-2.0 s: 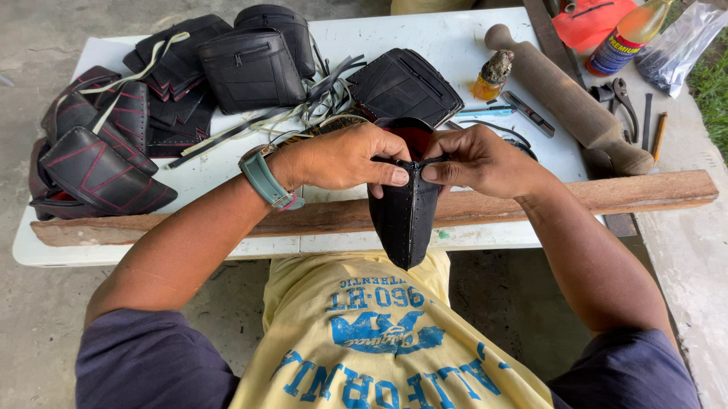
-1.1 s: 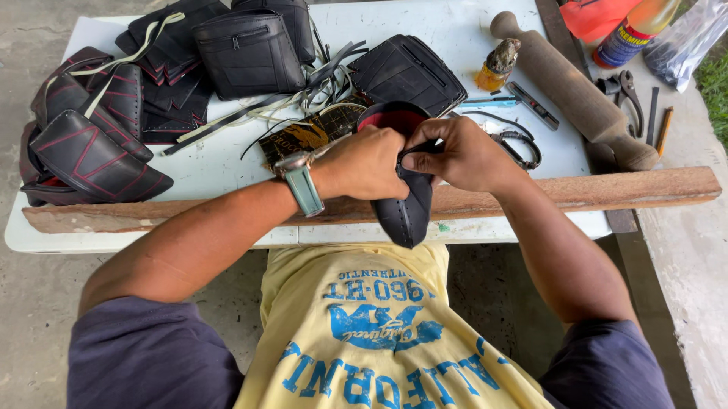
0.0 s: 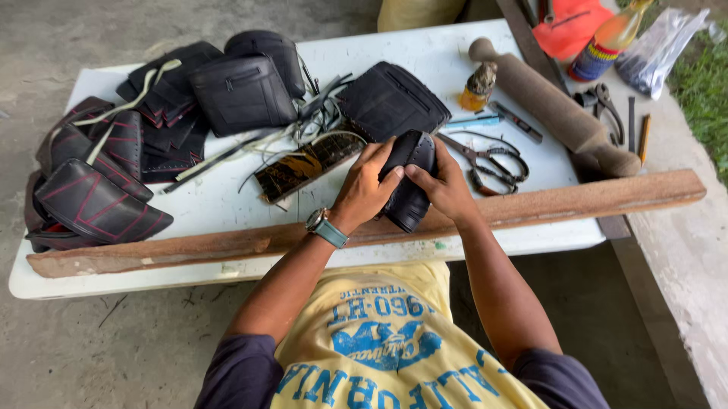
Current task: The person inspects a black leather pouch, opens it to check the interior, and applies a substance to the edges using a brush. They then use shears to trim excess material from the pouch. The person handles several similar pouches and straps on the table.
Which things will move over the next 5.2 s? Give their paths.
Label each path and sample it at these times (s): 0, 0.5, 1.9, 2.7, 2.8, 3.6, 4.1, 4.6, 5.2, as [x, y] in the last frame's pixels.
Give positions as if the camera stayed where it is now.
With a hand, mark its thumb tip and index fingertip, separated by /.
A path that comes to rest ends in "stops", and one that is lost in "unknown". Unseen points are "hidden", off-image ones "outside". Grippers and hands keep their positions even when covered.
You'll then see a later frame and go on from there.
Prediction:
black leather pouch with red lining: [407, 180] [402, 175] [350, 203] [367, 201] [370, 201] [375, 187] [388, 185] stops
left hand: [402, 164]/[394, 130] [428, 173]/[402, 121] [369, 229]/[359, 193] [360, 237]/[362, 195] [359, 234]/[364, 195] [401, 246]/[389, 189] [388, 214]/[373, 214] [387, 220]/[375, 216] [387, 204]/[377, 208]
right hand: [407, 166]/[417, 133] [401, 168]/[417, 136] [375, 228]/[372, 197] [370, 240]/[374, 209] [371, 240]/[378, 211] [397, 229]/[404, 201] [396, 220]/[400, 198] [395, 228]/[399, 197] [413, 202]/[393, 181]

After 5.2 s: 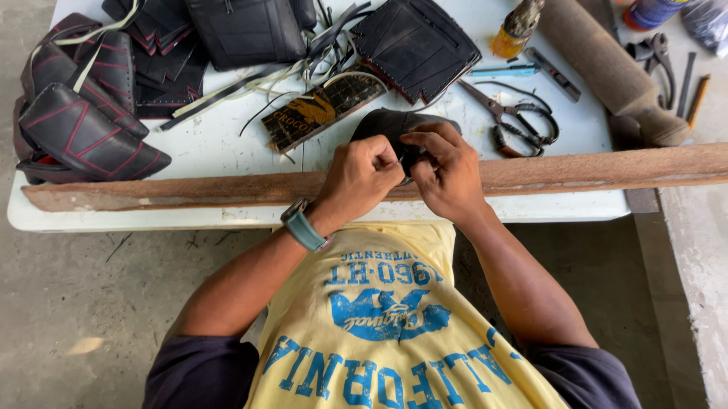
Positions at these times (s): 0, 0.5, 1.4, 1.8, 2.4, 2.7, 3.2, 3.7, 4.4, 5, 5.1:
black leather pouch with red lining: [404, 141] [396, 186] [383, 181] [380, 180] [376, 181] [375, 183] [376, 183] [381, 180] stops
left hand: [400, 164]/[388, 166] [395, 222]/[389, 158] [393, 209]/[396, 172] [390, 207]/[391, 166] [377, 208]/[382, 166] [377, 209]/[381, 163] [381, 214]/[383, 162] [382, 221]/[373, 144] [387, 228]/[381, 149] [391, 229]/[389, 159] [392, 230]/[390, 157]
right hand: [429, 162]/[409, 137] [428, 179]/[415, 158] [417, 207]/[402, 177] [414, 207]/[402, 178] [398, 210]/[391, 182] [398, 210]/[390, 183] [393, 215]/[388, 181] [399, 218]/[404, 179] [401, 221]/[402, 177] [411, 215]/[411, 173] [409, 219]/[412, 175]

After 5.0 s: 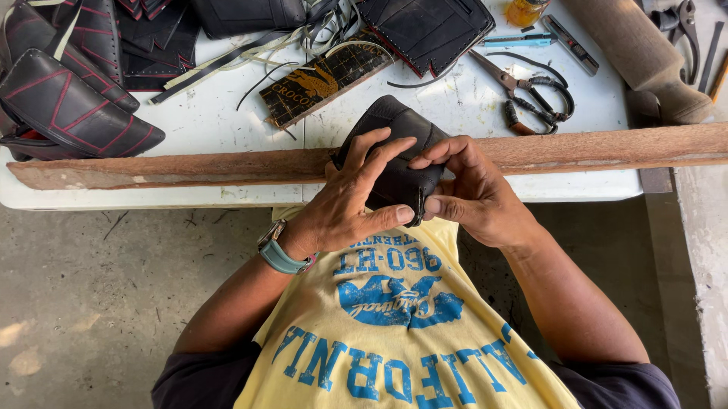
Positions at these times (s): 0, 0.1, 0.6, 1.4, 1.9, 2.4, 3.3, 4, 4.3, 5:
black leather pouch with red lining: [396, 157] [398, 158] [401, 157] [406, 166] [394, 166] [393, 144] [396, 139] [400, 136] [400, 134] [394, 142]
left hand: [408, 218]/[407, 142] [410, 221]/[409, 140] [411, 223]/[413, 142] [407, 227]/[415, 146] [405, 199]/[411, 150] [391, 153]/[397, 105] [396, 136]/[394, 85] [397, 130]/[394, 100] [399, 135]/[396, 104] [396, 141]/[401, 101]
right hand: [431, 204]/[432, 157] [428, 208]/[432, 160] [428, 211]/[432, 164] [421, 226]/[427, 177] [435, 191]/[421, 161] [416, 151]/[415, 113] [413, 131]/[420, 91] [411, 134]/[420, 92] [409, 126]/[422, 95] [410, 143]/[417, 109]

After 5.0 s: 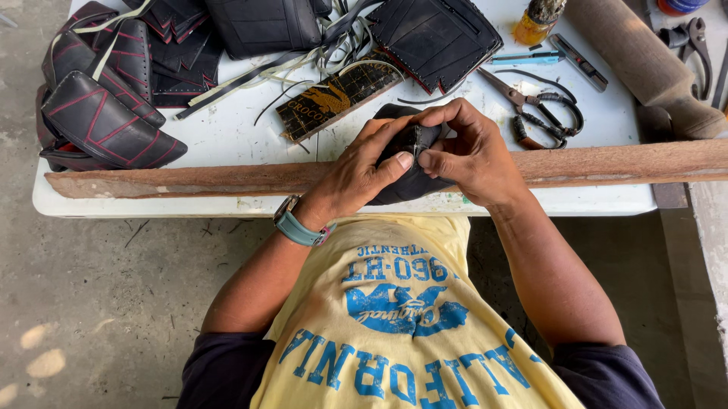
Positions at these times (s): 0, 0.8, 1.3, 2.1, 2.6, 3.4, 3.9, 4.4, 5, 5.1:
black leather pouch with red lining: [407, 156] [405, 159] [402, 161] [360, 184] [356, 188] [387, 155] [390, 122] [391, 114] [425, 65] [425, 50]
left hand: [408, 156]/[414, 117] [395, 168]/[413, 131] [399, 178]/[408, 143] [422, 176]/[402, 176] [400, 178]/[404, 161] [375, 118]/[420, 133] [329, 87]/[361, 87] [334, 97]/[352, 92] [301, 93]/[315, 68] [304, 98]/[327, 71]
right hand: [423, 157]/[430, 124] [419, 173]/[421, 143] [413, 177]/[416, 151] [433, 173]/[405, 131] [422, 167]/[416, 143] [464, 180]/[477, 72] [419, 158]/[458, 70] [417, 139]/[450, 73] [478, 88]/[511, 33] [503, 75]/[513, 40]

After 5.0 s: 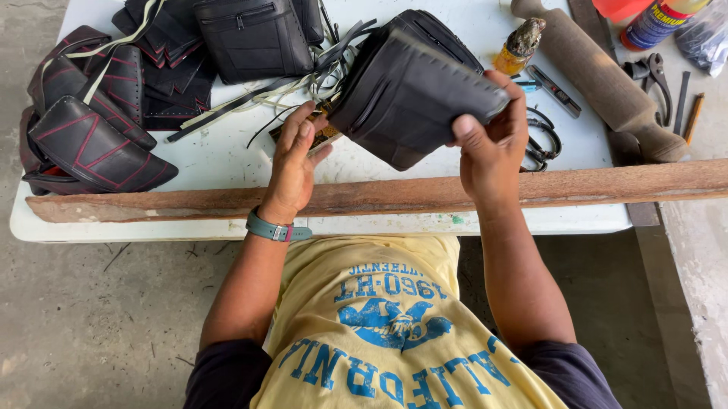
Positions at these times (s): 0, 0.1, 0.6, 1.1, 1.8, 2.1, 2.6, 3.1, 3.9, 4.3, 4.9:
black leather pouch with red lining: [415, 100] [414, 88] [355, 124] [329, 109] [210, 127] [236, 161] [225, 191] [293, 120] [307, 209] [311, 200] [310, 207]
short thin leather strip: hidden hidden hidden hidden hidden hidden [351, 87] [402, 87] [374, 191] [375, 196] [376, 202]
left hand: [302, 123]/[313, 100] [304, 127]/[324, 103] [300, 141]/[289, 103] [210, 146]/[284, 103] [79, 133]/[155, 78] [105, 149]/[174, 94] [135, 184]/[193, 129] [222, 96]/[291, 55] [303, 181]/[363, 154] [321, 171]/[371, 150] [327, 177]/[375, 158]
right hand: [462, 121]/[489, 75] [484, 109]/[490, 80] [374, 170]/[394, 119] [408, 125]/[410, 77] [282, 58]/[252, 28] [255, 89]/[235, 59] [367, 84]/[367, 81] [402, 106]/[400, 88] [378, 201]/[375, 195] [380, 202]/[378, 196] [384, 209]/[380, 202]

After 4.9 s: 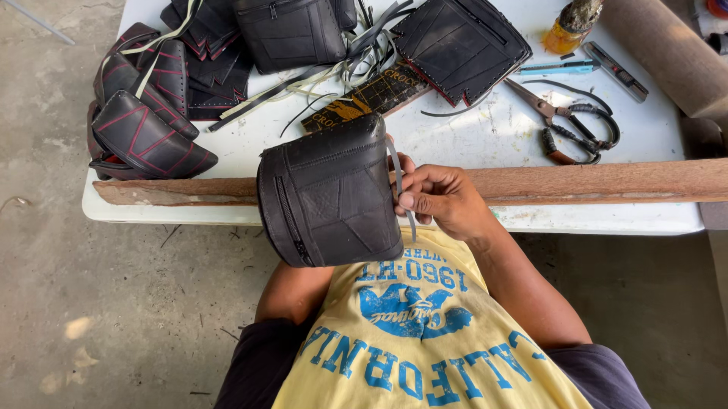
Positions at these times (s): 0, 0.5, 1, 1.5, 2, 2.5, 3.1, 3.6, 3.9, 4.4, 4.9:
black leather pouch with red lining: [330, 193] [379, 117] [394, 108] [412, 111] [426, 113] stops
short thin leather strip: [402, 187] [397, 130] [375, 132] hidden hidden hidden hidden hidden hidden hidden hidden
left hand: [347, 163]/[397, 142] [340, 65]/[370, 62] [378, 46]/[394, 64] [384, 47]/[399, 69] [394, 47]/[408, 62] [399, 47]/[414, 62] [398, 46]/[412, 67] [396, 47]/[412, 66] [394, 44]/[413, 61] stops
right hand: [407, 195]/[403, 188] [408, 154]/[405, 151] [387, 157]/[383, 138] [393, 119]/[393, 105] [407, 117]/[402, 97] [414, 117]/[404, 94] [409, 128]/[403, 98] [417, 117]/[400, 86] [405, 111]/[393, 87] [409, 113]/[398, 90] [413, 104]/[400, 88]

